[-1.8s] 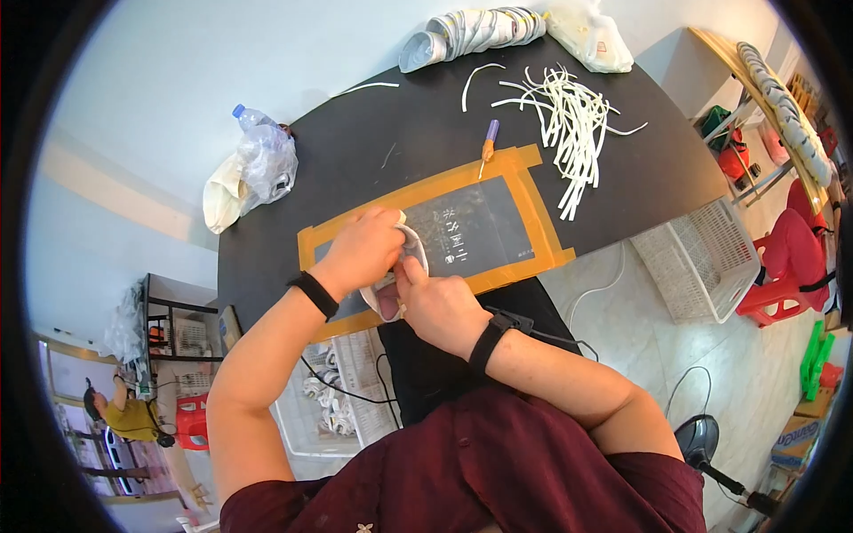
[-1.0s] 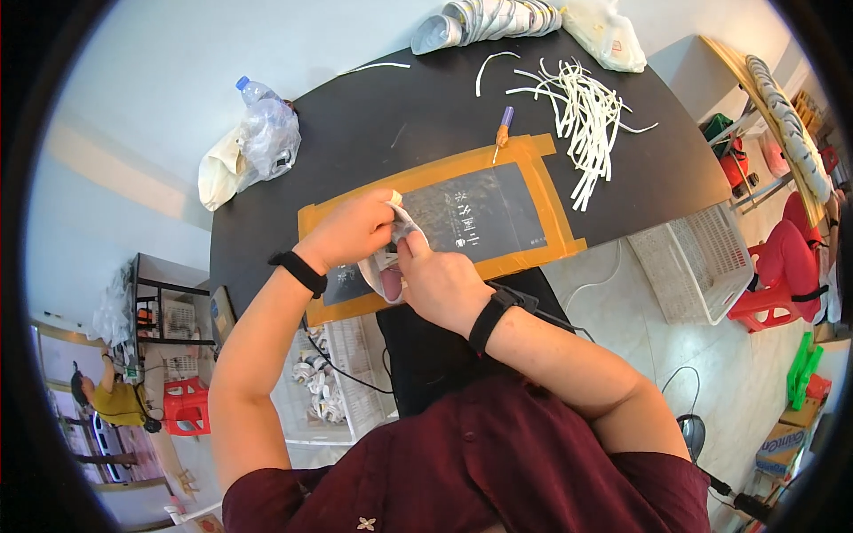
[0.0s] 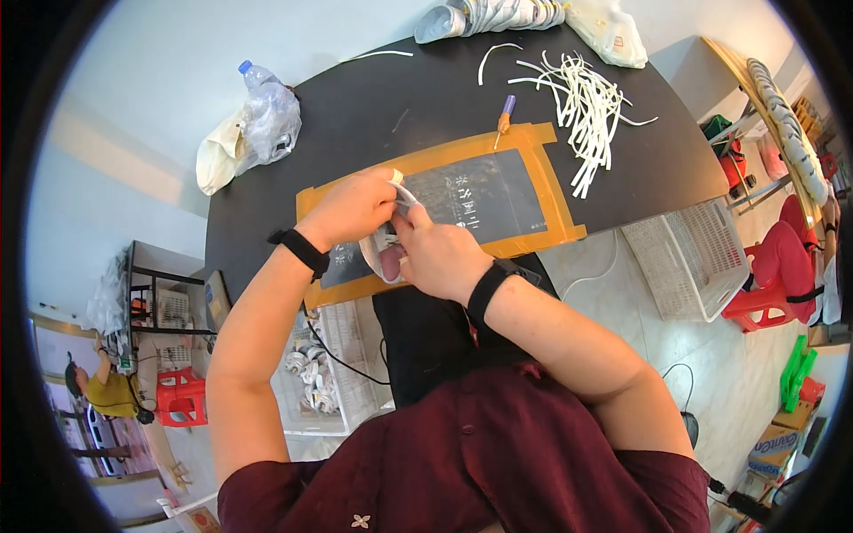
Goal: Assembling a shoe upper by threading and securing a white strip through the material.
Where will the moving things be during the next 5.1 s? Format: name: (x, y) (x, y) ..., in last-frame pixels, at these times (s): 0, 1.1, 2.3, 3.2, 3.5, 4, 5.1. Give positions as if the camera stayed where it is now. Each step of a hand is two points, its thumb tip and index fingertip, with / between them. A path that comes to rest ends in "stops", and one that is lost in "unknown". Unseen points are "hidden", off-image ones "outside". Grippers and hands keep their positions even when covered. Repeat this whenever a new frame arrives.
left hand: (391, 204)/(387, 207) (392, 207)/(385, 211) (364, 248)/(365, 233) (371, 249)/(367, 249) (369, 250)/(366, 249) (371, 251)/(367, 248) (362, 245)/(360, 235)
right hand: (408, 257)/(402, 216) (413, 258)/(406, 220) (417, 269)/(401, 253) (411, 274)/(386, 252) (410, 275)/(391, 251) (410, 275)/(392, 252) (400, 273)/(388, 246)

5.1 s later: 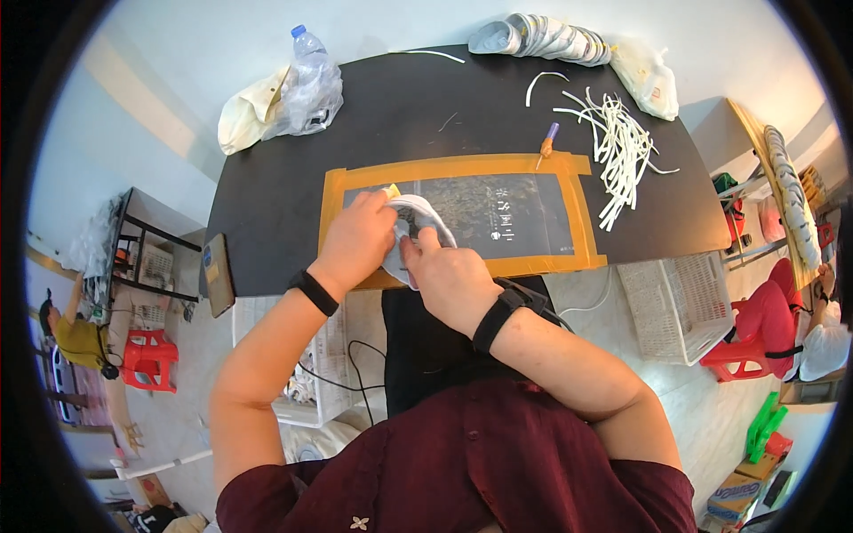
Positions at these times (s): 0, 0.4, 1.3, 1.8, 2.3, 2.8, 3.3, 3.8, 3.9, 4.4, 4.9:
left hand: (387, 237)/(388, 227) (387, 229)/(386, 222) (386, 236)/(391, 225) (399, 226)/(401, 219) (399, 230)/(402, 219) (397, 222)/(399, 214) (399, 219)/(403, 214) stops

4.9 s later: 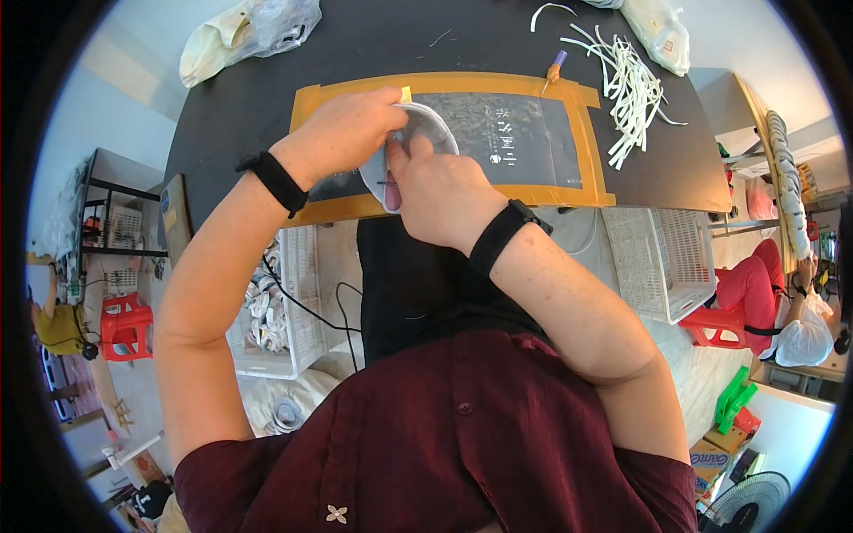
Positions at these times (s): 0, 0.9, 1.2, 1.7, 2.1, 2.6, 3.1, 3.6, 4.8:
white and pink laced shoe upper: (407, 148) (408, 145) (403, 139) (404, 142) (406, 142) (411, 140) (408, 141) (394, 139) (383, 156)
thin green-handled threading tool: (386, 183) (389, 168) (390, 168) (391, 166) (393, 170) (389, 161) (393, 163) (431, 115) (405, 111)
left hand: (382, 134)/(384, 132) (380, 137)/(401, 124) (381, 124)/(380, 124) (385, 120)/(385, 120) (381, 125)/(384, 121) (385, 127)/(389, 122) (381, 127)/(388, 121) (372, 112)/(377, 101) (377, 137)/(379, 126)
right hand: (410, 192)/(401, 151) (414, 186)/(400, 150) (414, 184)/(401, 152) (412, 181)/(401, 135) (412, 184)/(402, 140) (406, 179)/(406, 140) (410, 181)/(405, 141) (420, 128)/(420, 114) (391, 130)/(397, 130)

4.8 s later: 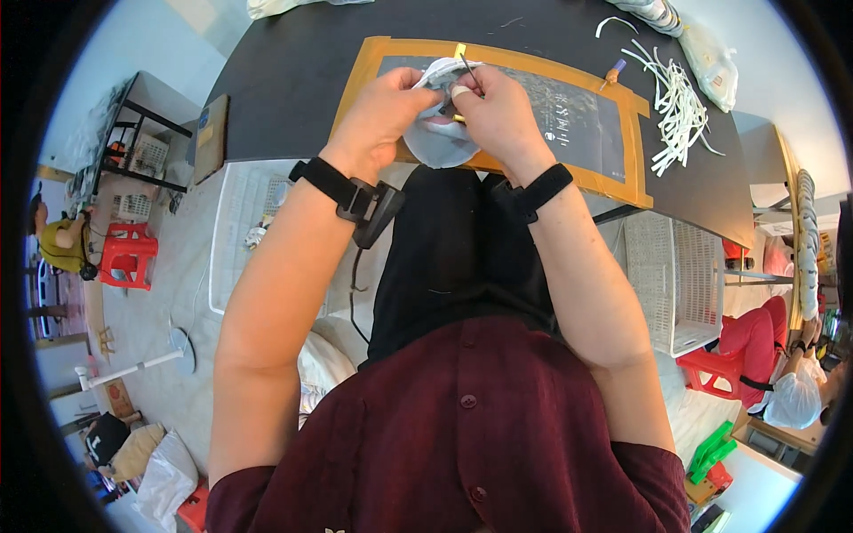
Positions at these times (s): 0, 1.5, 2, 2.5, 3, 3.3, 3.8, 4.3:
white and pink laced shoe upper: (441, 112) (428, 122) (426, 117) (421, 124) (422, 125) (416, 127) (406, 121) (406, 141)
thin green-handled threading tool: (472, 75) (453, 95) (460, 96) (460, 99) (461, 100) (444, 97) (431, 88) (447, 106)
left hand: (440, 92)/(442, 84) (433, 108)/(435, 99) (421, 112)/(403, 105) (418, 116)/(412, 113) (420, 115)/(405, 108) (415, 121)/(405, 117) (407, 115)/(411, 98) (406, 123)/(412, 109)
right hand: (455, 88)/(459, 91) (438, 106)/(446, 107) (437, 103)/(441, 108) (435, 110)/(439, 112) (435, 109)/(439, 111) (424, 110)/(428, 105) (427, 105)/(429, 103) (426, 123)/(424, 119)

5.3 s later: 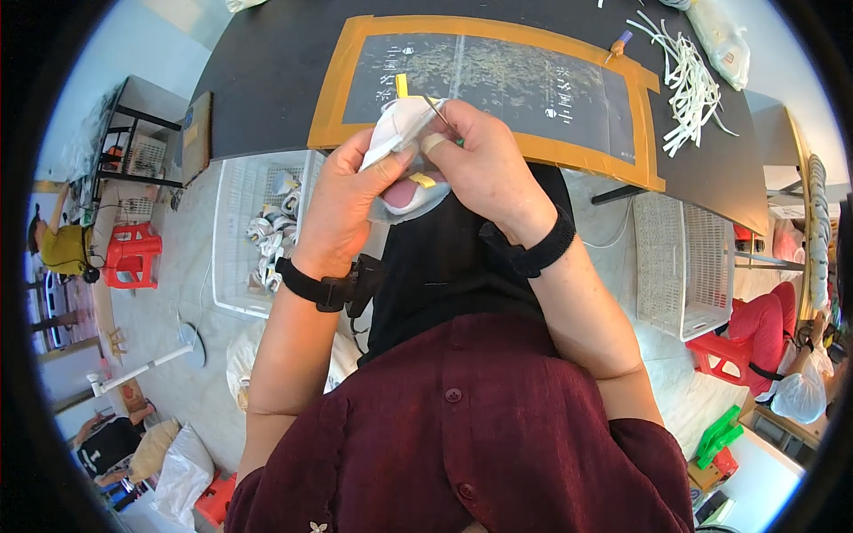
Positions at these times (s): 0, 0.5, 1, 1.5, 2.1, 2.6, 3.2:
white and pink laced shoe upper: (408, 153) (395, 136) (371, 142) (392, 150) (452, 219) (457, 239) (451, 225)
thin green-handled threading tool: (443, 119) (433, 129) (490, 133) (472, 121) (512, 160) (545, 198) (539, 186)
left hand: (404, 150)/(406, 130) (388, 147)/(389, 131) (357, 145)/(367, 112) (383, 140)/(389, 113) (415, 213)/(427, 182) (414, 183)/(428, 181) (399, 191)/(415, 181)
right hand: (426, 140)/(424, 138) (415, 144)/(415, 138) (427, 144)/(442, 91) (427, 132)/(436, 105) (518, 157)/(472, 171) (517, 216)/(467, 194) (517, 194)/(495, 203)

